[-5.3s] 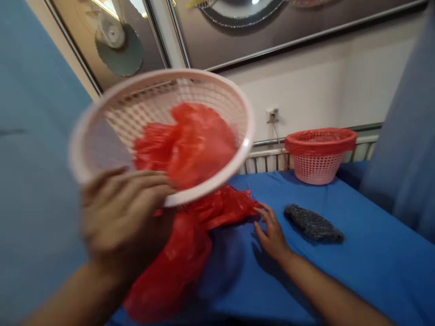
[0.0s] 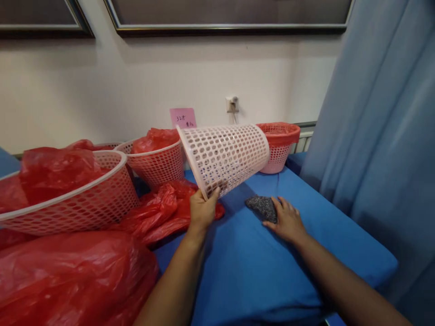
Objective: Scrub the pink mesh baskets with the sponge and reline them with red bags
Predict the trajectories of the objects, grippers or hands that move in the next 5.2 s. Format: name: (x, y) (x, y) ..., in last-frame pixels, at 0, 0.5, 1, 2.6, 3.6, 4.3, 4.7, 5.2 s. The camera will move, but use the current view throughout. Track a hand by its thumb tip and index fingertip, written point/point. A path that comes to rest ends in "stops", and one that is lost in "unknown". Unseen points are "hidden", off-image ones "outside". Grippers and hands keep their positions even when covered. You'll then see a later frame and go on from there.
pink mesh basket: (224, 158) (228, 178) (226, 178) hidden (229, 181) (231, 180) (232, 178) (228, 180)
gray scrubbing sponge: (263, 207) (279, 182) (236, 182) (228, 192) (268, 177) (270, 176) (225, 198) (249, 181)
left hand: (223, 187)/(220, 182) (224, 208)/(225, 203) (218, 206)/(220, 197) unknown
right hand: (266, 216)/(270, 197) (278, 196)/(287, 184) (228, 197)/(238, 176) (235, 209)/(228, 190) (267, 183)/(269, 171) (267, 182)/(270, 170) (235, 214)/(226, 198) (249, 195)/(249, 177)

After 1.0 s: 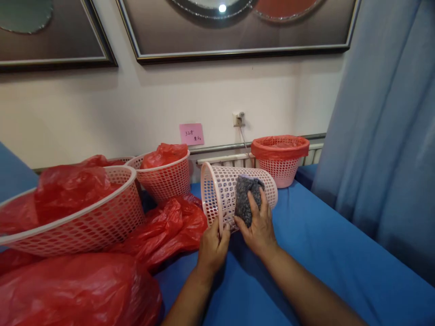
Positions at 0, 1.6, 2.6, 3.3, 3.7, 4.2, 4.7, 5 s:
gray scrubbing sponge: (247, 198) (239, 210) (281, 192) (283, 191) (237, 216) (261, 197) (280, 195) (235, 220)
right hand: (239, 215)/(250, 192) (247, 229)/(239, 208) (280, 199)/(282, 186) (280, 198)/(282, 184) (247, 236)/(238, 216) (262, 213)/(261, 193) (277, 201)/(279, 187) (243, 242)/(232, 224)

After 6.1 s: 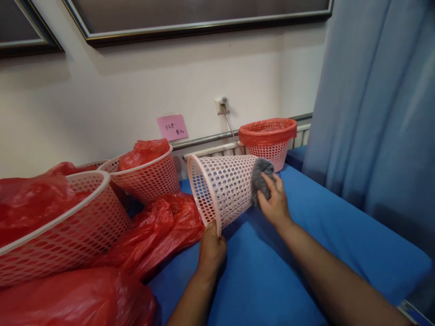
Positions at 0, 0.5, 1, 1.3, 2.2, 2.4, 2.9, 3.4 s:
gray scrubbing sponge: (262, 180) (265, 181) (236, 194) (254, 181) (224, 213) (268, 182) (232, 206) (230, 213)
left hand: (221, 239)/(230, 219) (220, 233)/(222, 213) (223, 236)/(228, 213) (226, 238)/(231, 218) (223, 234)/(229, 227) (221, 239)/(229, 225) (226, 229)/(227, 220) (227, 236)/(232, 233)
right hand: (261, 192)/(262, 174) (265, 189)/(266, 176) (246, 212)/(237, 194) (257, 198)/(256, 180) (232, 238)/(218, 220) (267, 189)/(267, 177) (243, 223)/(233, 204) (237, 234)/(224, 215)

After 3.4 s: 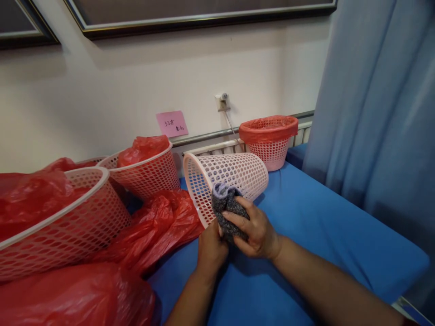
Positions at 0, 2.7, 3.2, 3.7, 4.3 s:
gray scrubbing sponge: (229, 211) (248, 189) (246, 194) (205, 214) (220, 218)
right hand: (236, 231)/(224, 213) (251, 201)/(248, 185) (246, 206)/(243, 189) (221, 229)/(207, 217) (228, 233)/(215, 218)

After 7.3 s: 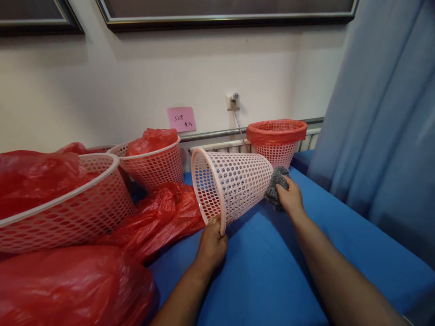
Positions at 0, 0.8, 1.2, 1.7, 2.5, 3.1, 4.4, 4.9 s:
gray scrubbing sponge: (277, 186) (251, 188) (265, 182) (233, 209) (246, 193) (234, 208) (242, 199) (240, 203)
left hand: (222, 239)/(237, 219) (230, 232)/(238, 224) (224, 226)/(229, 220) (227, 231)/(231, 231) (227, 225)/(231, 217) unknown
right hand: (276, 184)/(277, 173) (253, 205)/(251, 186) (267, 191)/(267, 176) (239, 225)/(230, 205) (256, 207)/(251, 190) (242, 223)/(233, 204) (248, 215)/(240, 197) (245, 222)/(234, 203)

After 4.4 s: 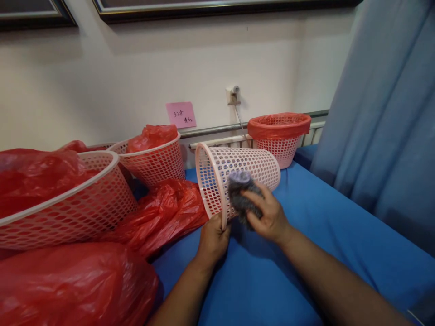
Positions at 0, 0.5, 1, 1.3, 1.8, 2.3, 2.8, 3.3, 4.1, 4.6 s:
pink mesh basket: (235, 178) (234, 178) (233, 182) (235, 178) (230, 182) (232, 181) (233, 183) (232, 179) (228, 182) (229, 185)
gray scrubbing sponge: (243, 195) (241, 199) (281, 181) (236, 204) (267, 176) (276, 177) (257, 185) (242, 211) (241, 200) (279, 176)
left hand: (232, 223)/(237, 220) (234, 226)/(240, 221) (232, 222)/(236, 219) (235, 228)/(240, 228) (232, 227)/(240, 224) (233, 222)/(236, 214) (230, 230)/(245, 220) (239, 232)/(246, 220) (234, 235)/(244, 222) (230, 234)/(244, 220)
right hand: (250, 211)/(242, 192) (246, 218)/(236, 199) (280, 177)/(286, 166) (239, 227)/(231, 206) (268, 187)/(267, 169) (276, 180)/(276, 168) (263, 194)/(257, 178) (247, 228)/(234, 210) (246, 223)/(232, 207) (275, 182)/(274, 169)

